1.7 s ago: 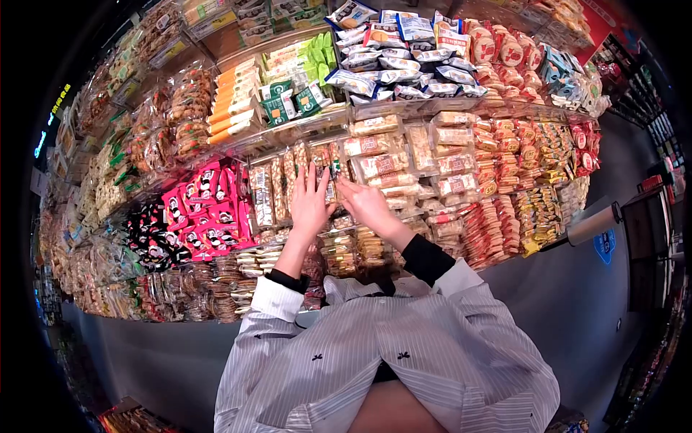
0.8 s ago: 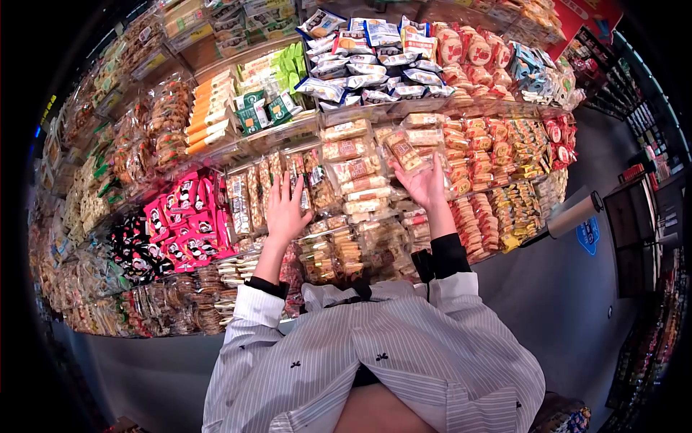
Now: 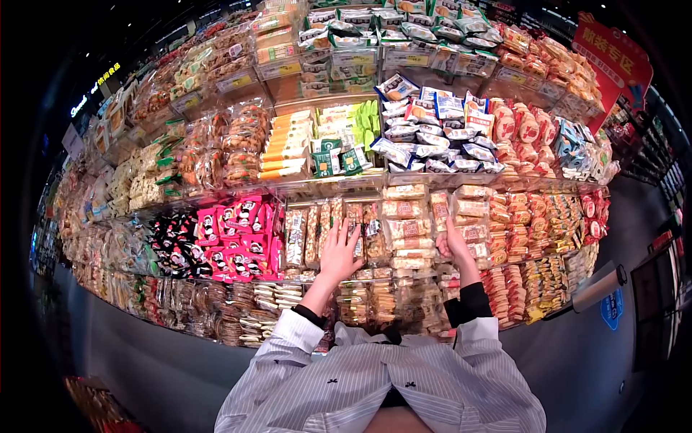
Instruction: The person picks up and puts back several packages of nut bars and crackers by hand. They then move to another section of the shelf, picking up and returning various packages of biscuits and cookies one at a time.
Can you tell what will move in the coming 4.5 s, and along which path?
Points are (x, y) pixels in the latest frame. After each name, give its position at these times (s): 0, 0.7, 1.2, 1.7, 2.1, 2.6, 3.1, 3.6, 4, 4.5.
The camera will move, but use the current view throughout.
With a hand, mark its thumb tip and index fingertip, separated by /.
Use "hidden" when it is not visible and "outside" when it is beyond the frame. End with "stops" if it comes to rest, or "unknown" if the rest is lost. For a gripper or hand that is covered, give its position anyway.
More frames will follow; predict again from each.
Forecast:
dark green snack packet: (328, 145) (328, 145) (328, 144) (332, 156) (297, 136) (332, 155) (327, 148) (326, 150) stops
left hand: (360, 258)/(358, 223) (334, 180)/(332, 160) (327, 165)/(322, 138) (332, 173)/(327, 149) (302, 132)/(292, 125) (333, 161)/(323, 146) (329, 158)/(329, 138) (335, 145)/(330, 134) (338, 143)/(328, 132) (322, 137)/(319, 126)
right hand: (448, 214)/(438, 243) (440, 221)/(440, 241) (454, 266)/(451, 284) (463, 274)/(457, 291) (465, 275)/(460, 290) (462, 277)/(456, 290) (458, 275)/(453, 290) (455, 272)/(450, 287) (452, 267)/(448, 281) (423, 243)/(422, 257)

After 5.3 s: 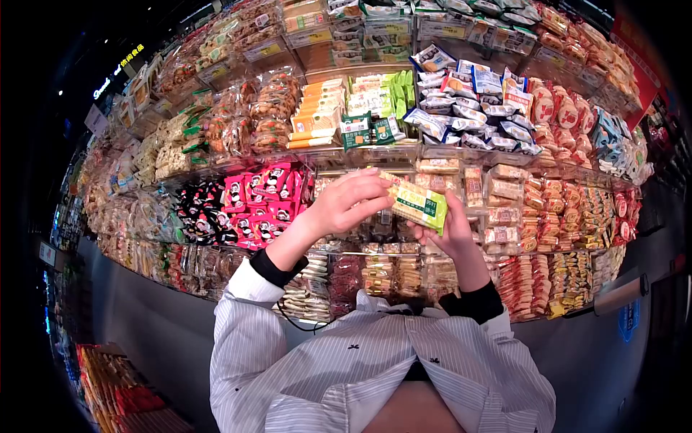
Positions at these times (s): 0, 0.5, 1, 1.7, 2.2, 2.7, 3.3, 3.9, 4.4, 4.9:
light green cracker pack: (416, 202) (417, 207) (469, 236) (480, 256) (480, 258) (477, 255) (479, 249) (446, 224) (371, 94) (379, 98)
second light green cracker pack: (373, 103) (373, 103) (373, 103) (380, 83) (377, 91) (376, 89) (378, 92) (389, 96) hidden hidden
left hand: (376, 199)/(388, 195) (379, 209)/(390, 203) (357, 104)/(357, 93) (369, 100)/(371, 83) (362, 106)/(369, 80) (365, 108)/(370, 83) (368, 109)/(376, 72) (423, 185)/(443, 160) (360, 93)/(357, 85) (367, 94)/(369, 84)
right hand: (443, 189)/(414, 199) (438, 203)/(427, 202) (489, 235)/(480, 236) (502, 257)/(490, 255) (498, 259)/(486, 258) (495, 256)/(485, 253) (498, 249)/(487, 248) (460, 240)/(460, 222) (476, 246)/(477, 227) (481, 253)/(477, 241)

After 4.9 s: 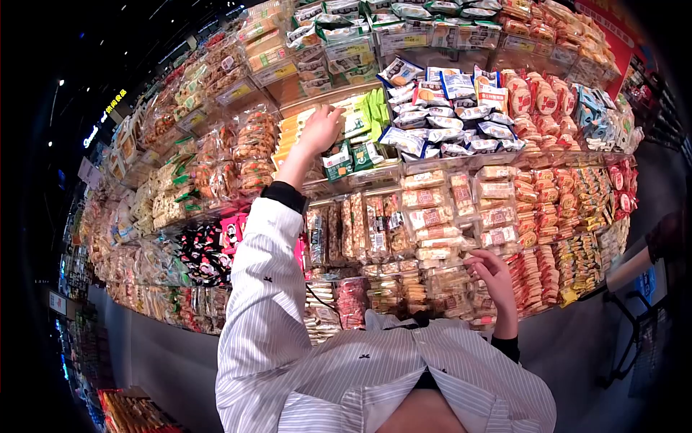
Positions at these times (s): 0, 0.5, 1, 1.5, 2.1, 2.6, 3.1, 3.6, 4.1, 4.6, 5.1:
blue and white biscuit packet: (403, 141) (403, 141) (403, 141) (412, 131) (419, 138) (420, 133) (424, 132) (428, 132) (417, 135) stops
red round rice cracker pack: hidden hidden hidden hidden hidden hidden (550, 128) (550, 128) (550, 128) (549, 128) (523, 97)
left hand: (340, 121)/(341, 110) (352, 164)/(353, 136) (360, 159)/(356, 133) (390, 166)/(398, 144) (416, 145)/(414, 126) (419, 142)/(411, 122) (418, 143)/(419, 114) (424, 141)/(424, 115) (412, 144)/(414, 118) (271, 248)/(277, 211) (350, 416)/(339, 406)
right hand: (476, 261)/(471, 250) (470, 249)/(465, 241) (423, 163)/(426, 143) (423, 117)/(418, 114) (458, 138)/(458, 124) (454, 114)/(455, 109) (447, 135)/(438, 122) (450, 125)/(433, 104) (484, 160)/(471, 138) (550, 144)/(547, 122) (528, 88)/(523, 81)

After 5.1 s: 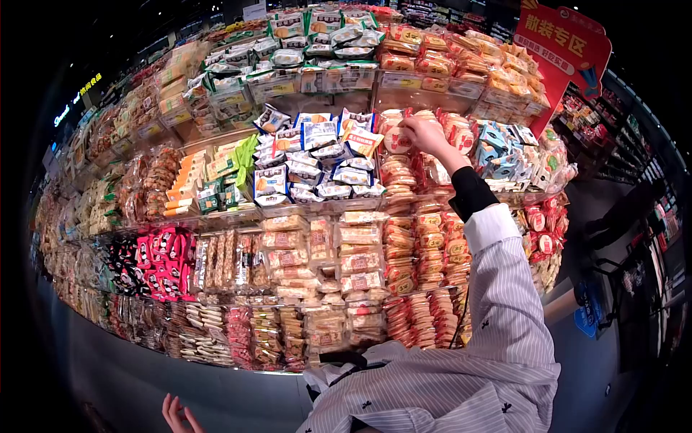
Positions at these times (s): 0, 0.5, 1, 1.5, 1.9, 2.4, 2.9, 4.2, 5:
second red round rice cracker pack: (431, 166) (439, 171) (443, 138) (440, 150) (439, 168) (442, 170) (438, 147) (427, 141) (427, 141)
second blue and white biscuit packet: (357, 121) (357, 121) (357, 121) (357, 121) (357, 121) (357, 121) (357, 121) (338, 105) (357, 98)
left hand: (183, 409)/(176, 398) (205, 376)/(199, 364) (214, 373)/(206, 361) (226, 385)/(216, 374) (213, 378)/(208, 367) (200, 355)/(197, 343) (201, 351)/(198, 340) (303, 160)/(298, 139) (302, 160)/(298, 140)
right hand: (404, 128)/(401, 121) (443, 187)/(438, 159) (454, 140)/(456, 125) (446, 143)/(447, 130) (450, 159)/(449, 143) (449, 174)/(452, 153) (442, 138)/(445, 131) (325, 108)/(328, 94) (358, 102)/(358, 87)

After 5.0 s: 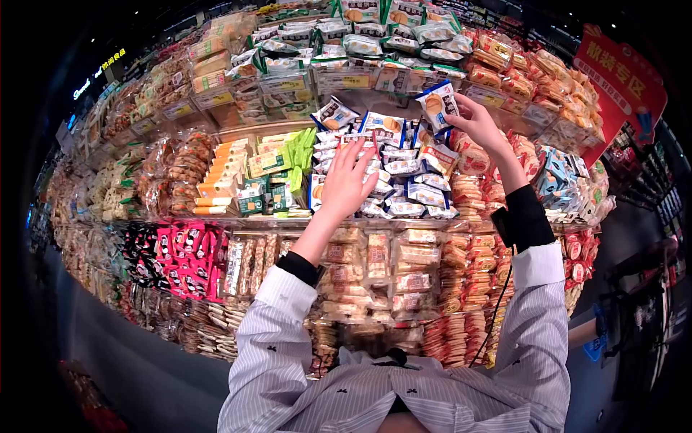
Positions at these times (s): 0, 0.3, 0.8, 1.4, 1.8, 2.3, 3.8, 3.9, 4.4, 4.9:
second blue and white biscuit packet: (439, 107) (431, 103) (463, 106) (392, 111) (380, 120) (380, 122) (379, 129) stops
third blue and white biscuit packet: (384, 129) (384, 129) (398, 117) (380, 95) hidden hidden (392, 120) stops
fourth blue and white biscuit packet: (335, 115) (335, 115) (335, 115) (335, 115) (341, 117) (360, 119) (344, 116) stops
red and white biscuit packet: (359, 141) (359, 141) (359, 141) (359, 141) (359, 141) (359, 141) (373, 145) (389, 165) (423, 171) (422, 170)
yellow and white biscuit packet: (438, 159) (438, 159) (438, 159) (438, 159) (438, 159) hidden (470, 152) (472, 163) (513, 230) (528, 315)
left hand: (375, 171)/(373, 147) (378, 142)/(379, 128) (395, 120)/(394, 99) (366, 102)/(371, 100) (327, 121)/(334, 103) (354, 111)/(363, 101) (364, 143)/(357, 142) (384, 162)/(377, 159) (415, 167)/(408, 162) (411, 163)/(410, 153)
right hand: (445, 115)/(443, 97) (442, 110)/(442, 94) (471, 114)/(468, 104) (398, 113)/(403, 110) (389, 118)/(389, 102) (384, 127)/(378, 117) (472, 156)/(471, 149) (479, 163)/(477, 155) (521, 234)/(517, 225) (533, 320)/(531, 313)

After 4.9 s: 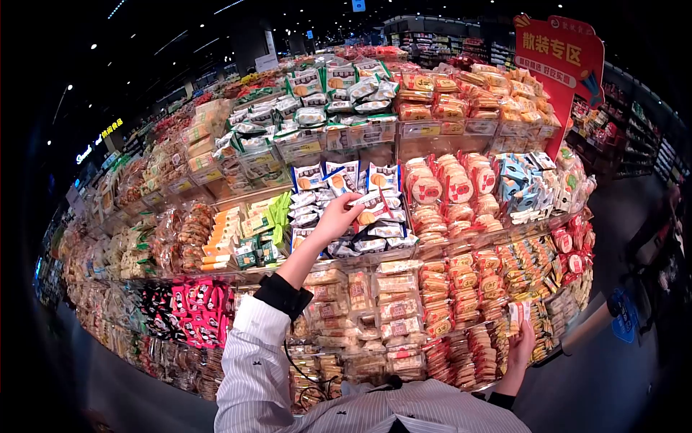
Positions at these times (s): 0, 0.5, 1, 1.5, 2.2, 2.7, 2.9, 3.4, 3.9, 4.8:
second blue and white biscuit packet: (337, 182) (337, 182) (337, 182) (337, 182) (337, 182) (337, 182) (337, 182) (337, 182) (337, 182) (364, 202)
red and white biscuit packet: (371, 208) (370, 215) (360, 214) (298, 215) (275, 235) (283, 255) (298, 254) (380, 194) (388, 189) (392, 199)
yellow and white biscuit packet: (518, 317) (531, 331) (528, 331) (517, 328) (507, 329) (500, 332) (500, 332) (508, 345) (501, 337) (477, 325)
left hand: (362, 204)/(362, 197) (360, 214)/(356, 199) (350, 215)/(347, 209) (285, 217)/(285, 212) (265, 245)/(258, 224) (282, 269)/(268, 247) (296, 267)/(284, 245) (374, 206)/(368, 186) (383, 192)/(375, 171) (354, 204)/(362, 190)
right hand: (524, 320)/(521, 315) (535, 333)/(534, 327) (529, 334)/(533, 330) (519, 331)/(522, 328) (511, 330)/(510, 328) (503, 335)/(503, 329) (502, 334)/(502, 329) (511, 345)/(512, 340) (502, 339)/(505, 333) (478, 332)/(481, 322)

